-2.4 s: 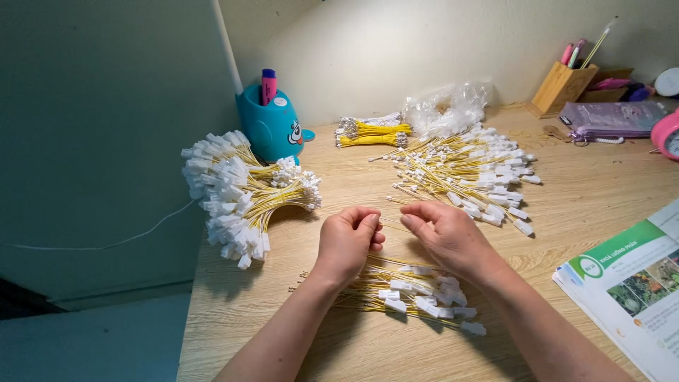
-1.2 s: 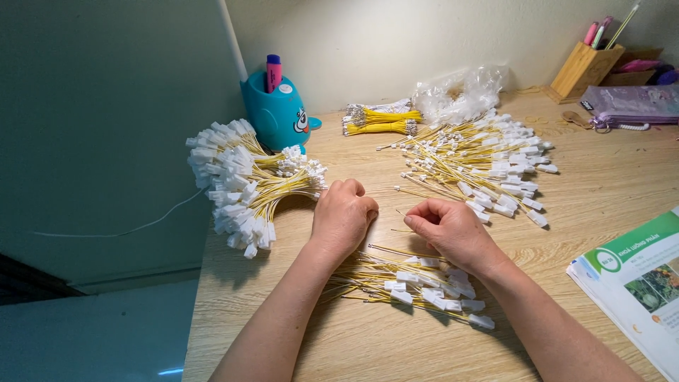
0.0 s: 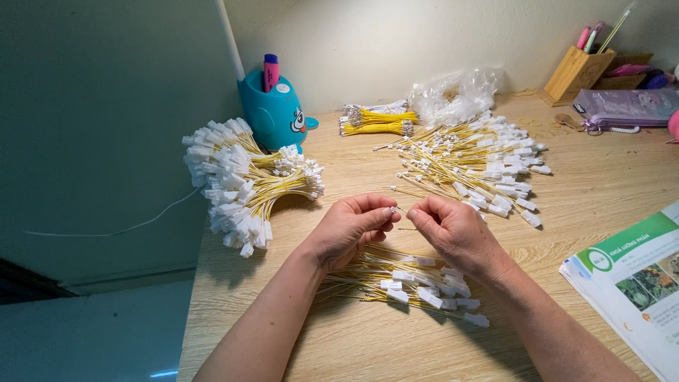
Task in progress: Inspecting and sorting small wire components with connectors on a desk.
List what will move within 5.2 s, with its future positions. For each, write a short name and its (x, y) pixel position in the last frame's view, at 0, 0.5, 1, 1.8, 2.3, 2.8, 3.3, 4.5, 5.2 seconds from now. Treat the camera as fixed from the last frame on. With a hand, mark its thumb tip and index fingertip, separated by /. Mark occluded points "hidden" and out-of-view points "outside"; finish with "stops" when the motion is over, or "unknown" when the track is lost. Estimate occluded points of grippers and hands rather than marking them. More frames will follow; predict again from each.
yellow and white wire pair with white plug: (412, 221) (412, 224) (414, 229) (418, 232) (417, 227) (417, 229) (418, 228) (416, 228) (425, 216)
tiny white connector housing: (394, 210) (396, 212) (398, 217) (401, 223) (399, 215) (399, 217) (400, 217) (401, 216) (396, 213)
left hand: (394, 212)/(396, 205) (395, 216)/(397, 207) (398, 221)/(401, 212) (401, 226)/(402, 217) (397, 216)/(398, 210) (398, 217)/(396, 207) (399, 220)/(396, 207) (405, 220)/(402, 198) (393, 212)/(391, 198)
right hand: (412, 211)/(411, 220) (411, 216)/(415, 224) (412, 218)/(418, 226) (414, 222)/(423, 232) (414, 217)/(416, 222) (412, 218)/(415, 225) (414, 221)/(418, 225) (411, 219)/(410, 223) (411, 214)/(413, 218)

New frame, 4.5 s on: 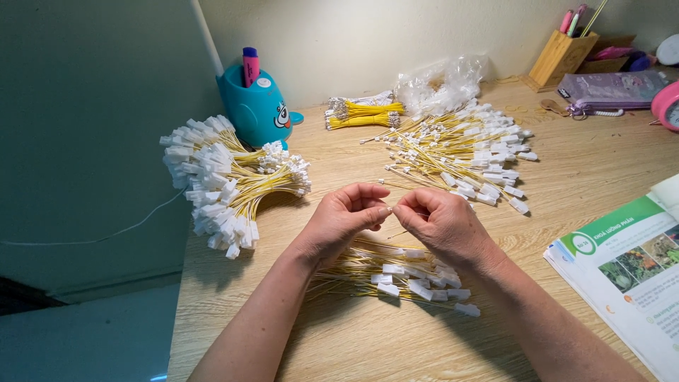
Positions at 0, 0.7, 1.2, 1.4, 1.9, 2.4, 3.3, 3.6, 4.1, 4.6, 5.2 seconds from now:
yellow and white wire pair with white plug: (404, 221) (407, 210) (392, 208) (390, 207) (398, 208) (402, 209) (401, 211) (401, 210) (404, 210) (400, 198) (417, 207)
tiny white connector housing: (388, 209) (383, 206) (383, 204) (383, 204) (387, 207) (389, 209) (389, 212) (389, 212) (390, 212) (371, 196) (393, 188)
left hand: (392, 213)/(389, 191) (381, 205)/(378, 191) (382, 203)/(377, 190) (383, 202)/(377, 190) (386, 207)/(383, 192) (388, 209)/(384, 192) (391, 213)/(386, 193) (389, 213)/(385, 193) (392, 212)/(387, 192) (370, 198)/(364, 180) (377, 199)/(378, 187)
right hand: (398, 212)/(398, 215) (398, 207)/(401, 211) (395, 206)/(395, 208) (397, 206)/(398, 208) (399, 205)/(404, 212) (399, 207)/(404, 214) (395, 210)/(400, 217) (393, 210)/(401, 217) (394, 210)/(400, 215) (413, 202)/(410, 197) (443, 245)/(440, 240)

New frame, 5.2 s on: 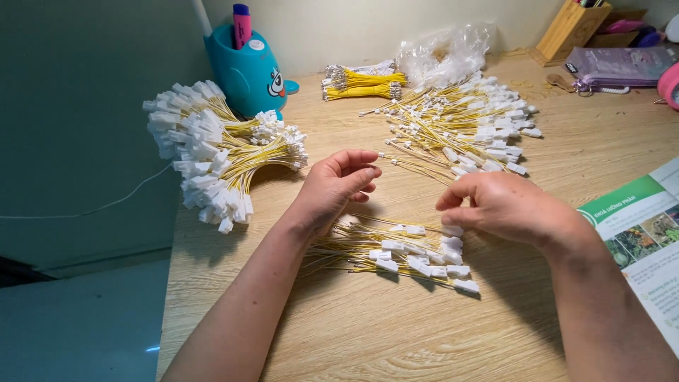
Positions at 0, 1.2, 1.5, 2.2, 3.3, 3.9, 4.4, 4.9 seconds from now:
yellow and white wire pair with white plug: hidden (420, 174) (419, 174) (416, 173) (400, 195) stops
left hand: (377, 172)/(379, 159) (379, 170)/(381, 180) (372, 177)/(376, 178) (365, 174)/(367, 182) (331, 161)/(335, 154) (350, 181)/(346, 170) (347, 182)/(343, 179) (370, 163)/(371, 161)
right hand: (444, 220)/(440, 215) (462, 180)/(466, 175) (460, 179)/(465, 175) (458, 181)/(464, 180) (398, 186)/(395, 184) (401, 190)/(398, 187) (399, 191)/(397, 190) (398, 180)/(398, 179)

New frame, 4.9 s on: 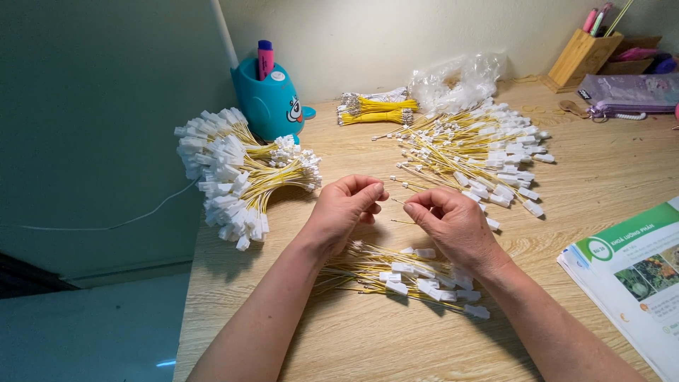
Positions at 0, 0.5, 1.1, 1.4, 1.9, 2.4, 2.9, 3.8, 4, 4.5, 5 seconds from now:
tiny white connector housing: (383, 190) (385, 194) (391, 199) (392, 200) (394, 201) stops
left hand: (381, 186)/(382, 184) (381, 192)/(389, 188) (387, 196)/(395, 191) (388, 198)/(395, 192) (391, 199)/(399, 194) (395, 202)/(401, 196) (397, 202)/(404, 198) (393, 198)/(399, 195) (394, 200)/(399, 197) (394, 198)/(398, 194) (396, 203)/(396, 189)
right hand: (408, 203)/(408, 203) (411, 204)/(408, 202) (412, 205)/(411, 207) (412, 204)/(412, 210) (414, 205)/(415, 212) (414, 206)/(420, 215) (414, 208)/(415, 213) (412, 201)/(410, 201) (411, 209)/(414, 213) (411, 205)/(409, 211) (411, 208)/(419, 219)

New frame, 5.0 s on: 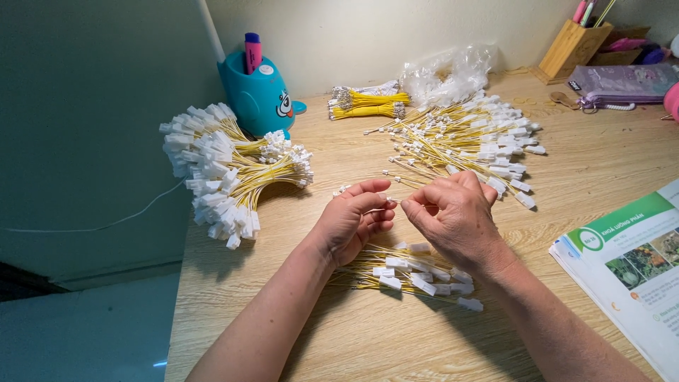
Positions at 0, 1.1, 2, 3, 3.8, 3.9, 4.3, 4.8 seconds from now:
yellow and white wire pair with white plug: (407, 203) (411, 205) (411, 203) (426, 212) (426, 212) (426, 212) (426, 212) hidden
yellow and white wire pair with white plug: hidden hidden hidden hidden hidden hidden (419, 265) (407, 200)
tiny white connector housing: (388, 199) (396, 201) (399, 202) (399, 183) (399, 183) (399, 183) (399, 183) hidden
left hand: (388, 198)/(388, 184) (393, 199)/(394, 186) (395, 194)/(399, 205) (370, 182)/(373, 180) (398, 222)/(403, 220) (398, 223)/(403, 222) (399, 223)/(401, 220) (367, 169)/(379, 185)
right hand: (403, 202)/(411, 213) (402, 203)/(408, 214) (404, 201)/(408, 211) (415, 208)/(414, 207) (464, 268)/(466, 270) (464, 267)/(468, 269) (441, 274)/(455, 271) (442, 223)/(442, 223)

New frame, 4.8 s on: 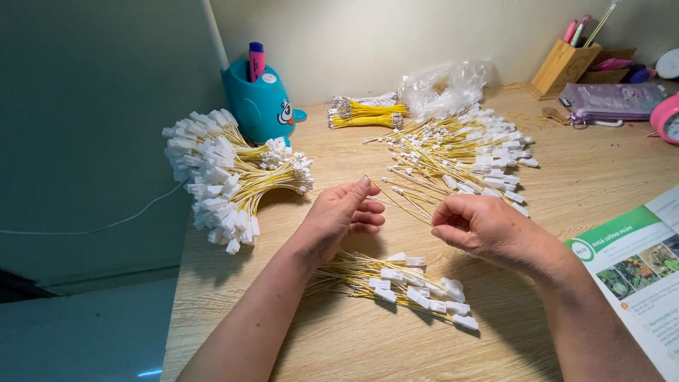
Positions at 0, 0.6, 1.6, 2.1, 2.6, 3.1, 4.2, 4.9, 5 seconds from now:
yellow and white wire pair with white plug: (405, 208) (406, 205) (401, 209) (404, 223) (408, 225) (397, 220) (396, 224) (402, 220) (403, 220)
left hand: (367, 177)/(378, 192) (361, 183)/(367, 184) (355, 185)/(360, 186) (368, 192)/(374, 191) (380, 200)/(386, 199) (385, 204)/(391, 201) (364, 193)/(364, 193) (378, 193)/(381, 190) (378, 194)/(381, 191)
right hand: (439, 230)/(439, 231) (438, 219)/(437, 217) (439, 232)/(430, 199) (429, 218)/(417, 213) (417, 203)/(407, 202) (392, 208)/(392, 211) (393, 221)/(392, 220) (401, 210)/(400, 216) (402, 208)/(400, 216)

